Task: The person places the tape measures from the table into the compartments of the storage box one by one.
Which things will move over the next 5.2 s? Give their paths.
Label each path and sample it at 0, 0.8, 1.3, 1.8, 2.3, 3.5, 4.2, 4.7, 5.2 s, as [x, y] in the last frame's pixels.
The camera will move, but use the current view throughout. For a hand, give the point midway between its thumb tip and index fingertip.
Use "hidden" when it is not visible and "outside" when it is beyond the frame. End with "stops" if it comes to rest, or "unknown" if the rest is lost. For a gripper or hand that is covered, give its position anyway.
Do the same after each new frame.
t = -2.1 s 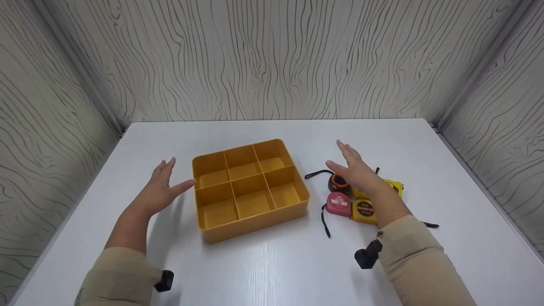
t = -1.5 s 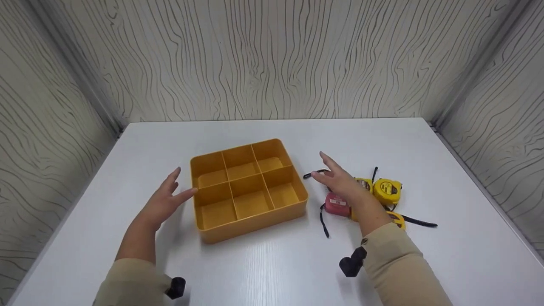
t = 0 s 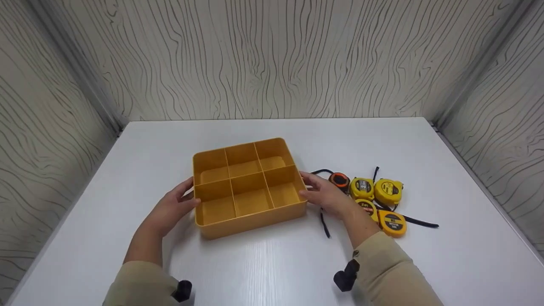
right hand: [302, 189] [306, 194] [307, 199] [308, 204] [315, 200] [349, 198] [347, 207] [338, 210] [335, 211]

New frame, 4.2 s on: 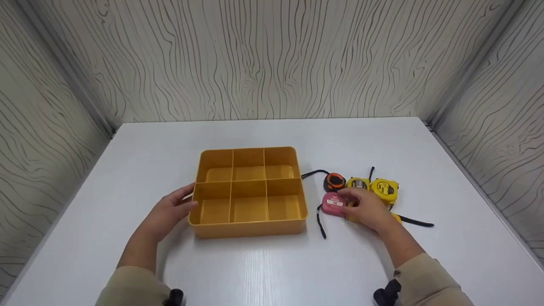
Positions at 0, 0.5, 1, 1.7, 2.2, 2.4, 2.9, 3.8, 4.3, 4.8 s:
pink tape measure: [334, 204] [328, 206] [326, 206] [333, 200] [333, 196] [335, 192] [338, 178] [320, 145] [304, 140] [291, 157]
right hand: [343, 208] [334, 210] [331, 212] [336, 206] [337, 202] [340, 197] [343, 183] [327, 150] [311, 146] [299, 162]

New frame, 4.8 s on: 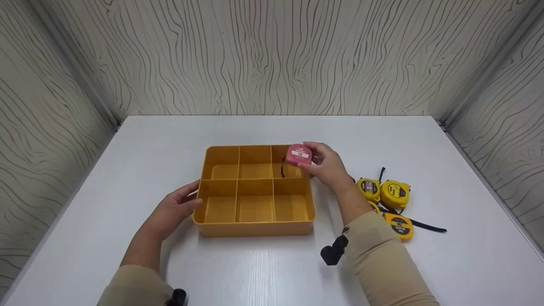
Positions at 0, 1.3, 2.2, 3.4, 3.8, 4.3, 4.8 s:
pink tape measure: [299, 156] [286, 175] stops
black and orange tape measure: [344, 183] [344, 183] [344, 183] [344, 183] [344, 183] [338, 187] [330, 189]
right hand: [307, 160] [302, 167] [319, 158] [352, 172] [348, 178] [340, 183] [334, 185]

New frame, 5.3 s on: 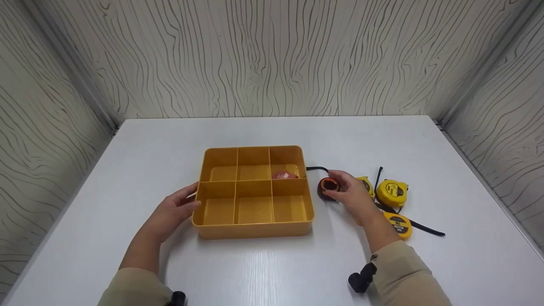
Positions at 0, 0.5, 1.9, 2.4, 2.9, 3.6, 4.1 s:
black and orange tape measure: [328, 189] [330, 188] [335, 175] [338, 162] [335, 149] [320, 150] [304, 164]
right hand: [332, 189] [333, 193] [339, 182] [342, 170] [340, 158] [326, 159] [310, 173]

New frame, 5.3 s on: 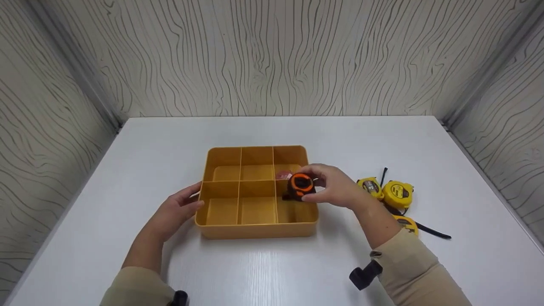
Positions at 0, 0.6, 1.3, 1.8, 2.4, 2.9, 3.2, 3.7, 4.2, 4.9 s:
black and orange tape measure: [300, 186] [296, 196] [297, 198] [295, 203] [293, 212] [287, 211] stops
right hand: [304, 194] [299, 204] [300, 207] [299, 212] [299, 219] [301, 217] [301, 214] [309, 201] [335, 185] [372, 176]

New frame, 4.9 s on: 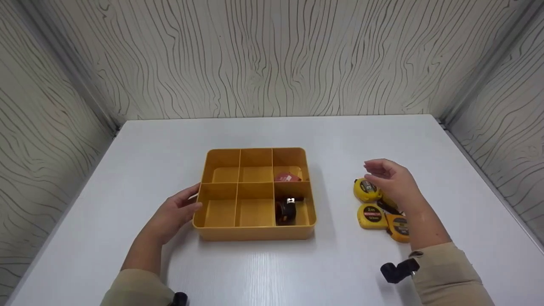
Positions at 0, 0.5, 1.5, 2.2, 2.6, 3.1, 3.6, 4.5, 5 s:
yellow tape measure with black and silver label: [366, 189] [366, 189] [356, 192] [353, 194] [351, 194] [351, 192] [355, 180] [350, 160] [339, 141]
right hand: [370, 176] [379, 183] [364, 193] [358, 201] [355, 202] [353, 199] [358, 188] [354, 168] [344, 149]

